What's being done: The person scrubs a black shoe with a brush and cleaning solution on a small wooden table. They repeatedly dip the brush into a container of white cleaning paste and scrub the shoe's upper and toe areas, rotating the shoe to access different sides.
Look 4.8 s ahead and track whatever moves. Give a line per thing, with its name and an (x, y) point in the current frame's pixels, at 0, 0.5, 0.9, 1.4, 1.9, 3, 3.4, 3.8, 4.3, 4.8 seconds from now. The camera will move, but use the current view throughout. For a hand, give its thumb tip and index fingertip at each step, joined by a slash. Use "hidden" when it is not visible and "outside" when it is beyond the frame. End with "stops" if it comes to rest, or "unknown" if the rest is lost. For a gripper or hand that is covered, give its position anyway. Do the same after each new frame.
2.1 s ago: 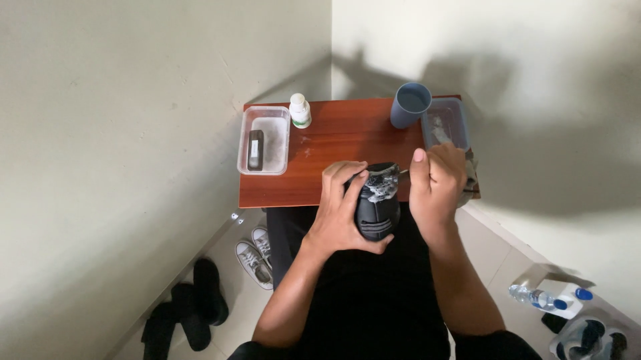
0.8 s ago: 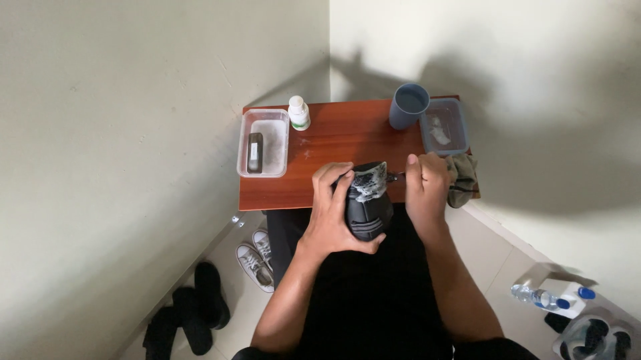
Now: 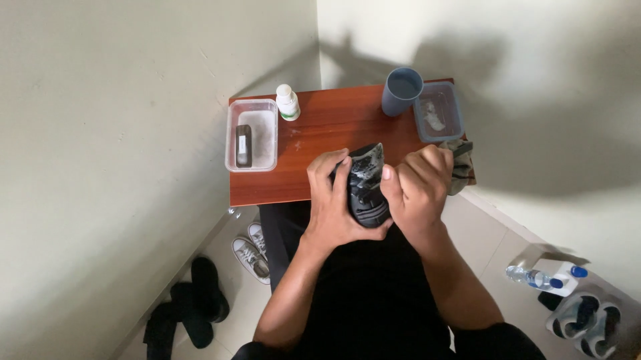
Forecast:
left hand: (393, 219)/(351, 156) (390, 223)/(349, 158) (381, 227)/(341, 158) (374, 221)/(344, 145) (385, 219)/(352, 142) (378, 211)/(339, 137) (380, 211)/(342, 136) (385, 208)/(344, 135) (388, 206)/(343, 136) (391, 204)/(347, 135)
right hand: (387, 161)/(398, 190) (399, 140)/(407, 174) (393, 143)/(402, 181) (398, 138)/(406, 174) (401, 136)/(402, 168) (407, 130)/(412, 156) (410, 128)/(412, 159) (412, 131)/(414, 161) stops

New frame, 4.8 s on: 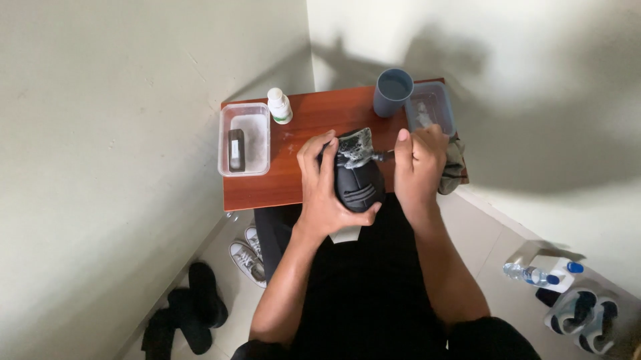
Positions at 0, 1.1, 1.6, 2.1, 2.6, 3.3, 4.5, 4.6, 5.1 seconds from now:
left hand: (383, 205)/(337, 137) (388, 205)/(344, 139) (386, 205)/(342, 138) (390, 202)/(345, 136) (385, 197)/(337, 132) (381, 207)/(341, 136) (366, 200)/(309, 145) (362, 204)/(314, 147) (356, 206)/(317, 135)
right hand: (405, 130)/(410, 162) (400, 117)/(407, 153) (407, 107)/(410, 142) (388, 123)/(402, 157) (394, 120)/(401, 152) (404, 122)/(404, 152) (407, 147)/(378, 156) (394, 136)/(384, 149) (390, 149)/(390, 171)

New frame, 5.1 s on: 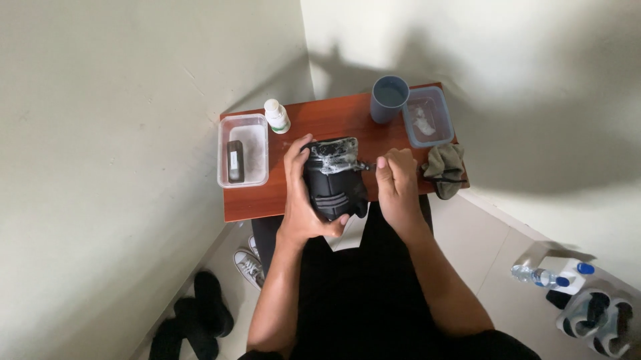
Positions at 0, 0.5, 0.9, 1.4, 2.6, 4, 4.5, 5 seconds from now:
left hand: (351, 219)/(309, 149) (363, 222)/(322, 151) (370, 225)/(328, 158) (373, 221)/(326, 157) (398, 198)/(348, 136) (401, 209)/(359, 152) (399, 212)/(357, 156) (375, 214)/(325, 154)
right hand: (383, 159)/(385, 180) (394, 143)/(391, 166) (393, 141)/(397, 165) (394, 147)/(403, 177) (403, 130)/(417, 158) (420, 110)/(431, 150) (403, 125)/(411, 165) (392, 133)/(399, 166)

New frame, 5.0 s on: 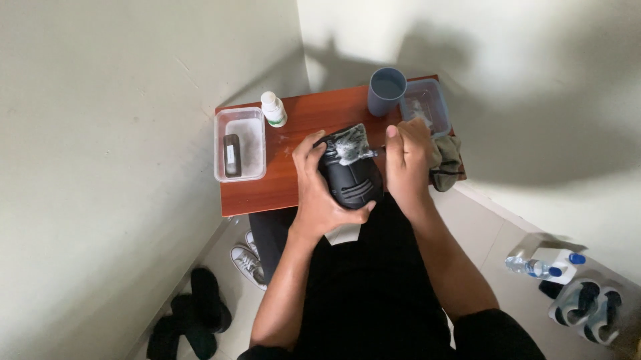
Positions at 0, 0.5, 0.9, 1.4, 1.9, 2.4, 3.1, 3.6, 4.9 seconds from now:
left hand: (376, 205)/(326, 145) (372, 213)/(326, 149) (374, 218)/(327, 156) (386, 212)/(341, 154) (394, 217)/(355, 161) (389, 213)/(346, 157) (370, 218)/(321, 157) (369, 197)/(308, 142) (351, 190)/(328, 133)
right hand: (393, 123)/(399, 157) (399, 119)/(401, 150) (396, 121)/(402, 153) (396, 119)/(412, 157) (378, 117)/(399, 147) (385, 111)/(400, 149) (388, 126)/(397, 162) (405, 148)/(386, 160) (420, 147)/(411, 152)

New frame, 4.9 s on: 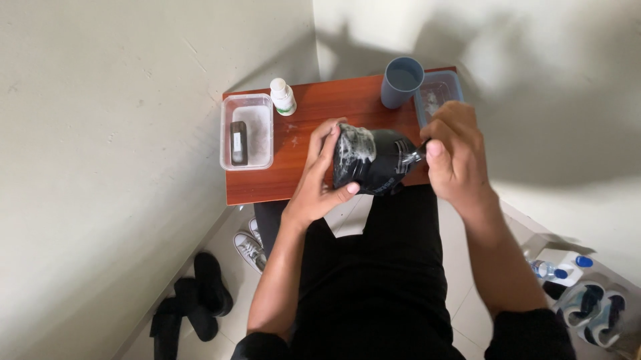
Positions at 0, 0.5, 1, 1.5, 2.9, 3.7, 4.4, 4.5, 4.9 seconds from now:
left hand: (361, 185)/(340, 124) (359, 174)/(354, 118) (357, 166)/(358, 115) (358, 163)/(359, 110) (402, 167)/(371, 103) (395, 157)/(357, 95) (391, 155)/(348, 90) (396, 158)/(351, 92) (397, 153)/(351, 88)
right hand: (437, 143)/(426, 147) (380, 168)/(403, 167) (404, 110)/(435, 124) (382, 131)/(407, 133) (404, 103)/(435, 122) (384, 128)/(412, 144) (382, 129)/(406, 138) (392, 110)/(426, 122) (391, 110)/(423, 119)

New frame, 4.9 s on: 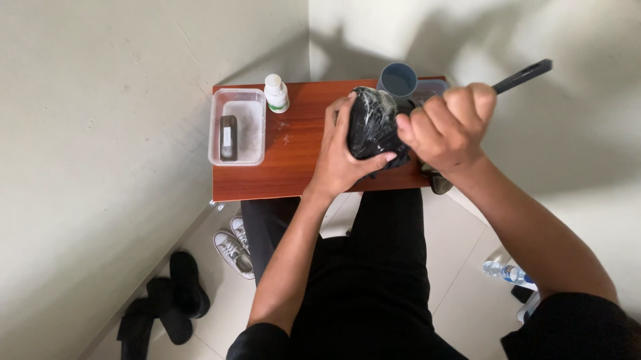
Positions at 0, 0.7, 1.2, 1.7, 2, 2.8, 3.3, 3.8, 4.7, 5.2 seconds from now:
left hand: (394, 157)/(352, 90) (391, 154)/(348, 88) (381, 150)/(336, 87) (381, 154)/(337, 87) (382, 152)/(338, 86) (380, 152)/(335, 85) (384, 160)/(352, 93) (381, 168)/(352, 101) (373, 181)/(345, 109) (376, 176)/(345, 105)
right hand: (393, 114)/(422, 125) (382, 119)/(410, 128) (370, 129)/(391, 132) (361, 126)/(383, 135) (365, 120)/(386, 130) (371, 128)/(398, 133) (412, 91)/(432, 100) (374, 113)/(401, 126) (372, 116)/(401, 130) (382, 108)/(406, 117)

